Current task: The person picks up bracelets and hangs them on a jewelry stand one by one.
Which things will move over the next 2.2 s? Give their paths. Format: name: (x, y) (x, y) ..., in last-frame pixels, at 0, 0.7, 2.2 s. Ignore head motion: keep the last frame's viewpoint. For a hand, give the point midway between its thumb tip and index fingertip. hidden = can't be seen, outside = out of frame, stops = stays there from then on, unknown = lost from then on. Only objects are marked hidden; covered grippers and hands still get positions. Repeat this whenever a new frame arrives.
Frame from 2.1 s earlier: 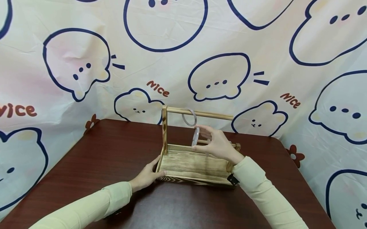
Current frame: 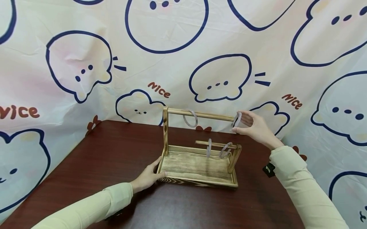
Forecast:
translucent pale lavender bracelet: (237, 120) (225, 113) (209, 119)
right hand: (231, 120) (219, 113) (202, 119)

